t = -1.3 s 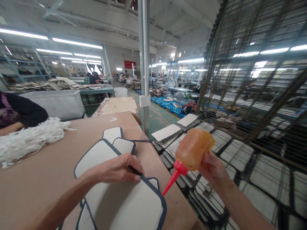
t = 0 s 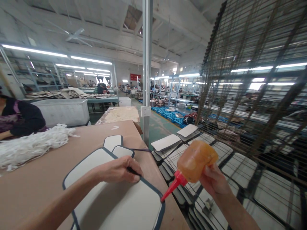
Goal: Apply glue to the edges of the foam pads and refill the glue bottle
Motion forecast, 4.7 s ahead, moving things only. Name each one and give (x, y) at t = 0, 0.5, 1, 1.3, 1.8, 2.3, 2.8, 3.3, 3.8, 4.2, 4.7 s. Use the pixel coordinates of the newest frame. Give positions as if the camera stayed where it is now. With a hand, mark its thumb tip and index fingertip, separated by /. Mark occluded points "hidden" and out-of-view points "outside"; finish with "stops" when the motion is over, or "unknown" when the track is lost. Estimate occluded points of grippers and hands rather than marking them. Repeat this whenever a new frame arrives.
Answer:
amber glue bottle with red nozzle: (195, 164) (195, 163) (194, 165) (194, 168) (196, 171) (198, 173) (196, 168) (190, 161) (186, 164) (181, 169) (181, 173)
white foam pad with dark trim: (115, 197) (108, 200) (109, 204) (108, 204) (110, 204) (114, 198) (129, 184) (131, 183) (128, 188) (124, 191) (125, 191)
left hand: (140, 182)/(131, 184) (135, 171)/(132, 178) (133, 169)/(130, 177) (132, 167)/(129, 174) (130, 166)/(128, 169) (127, 163)/(125, 168) (128, 161)/(125, 167) (127, 160)/(126, 165) (125, 160)/(124, 165) (124, 159)/(124, 163) (128, 154)/(125, 157)
right hand: (203, 165)/(198, 152) (202, 167)/(203, 150) (201, 171)/(201, 153) (200, 174)/(198, 156) (203, 177)/(198, 156) (204, 179)/(204, 158) (199, 172)/(210, 159) (192, 166)/(201, 154) (188, 169)/(196, 154) (185, 172)/(188, 158) (186, 177)/(189, 159)

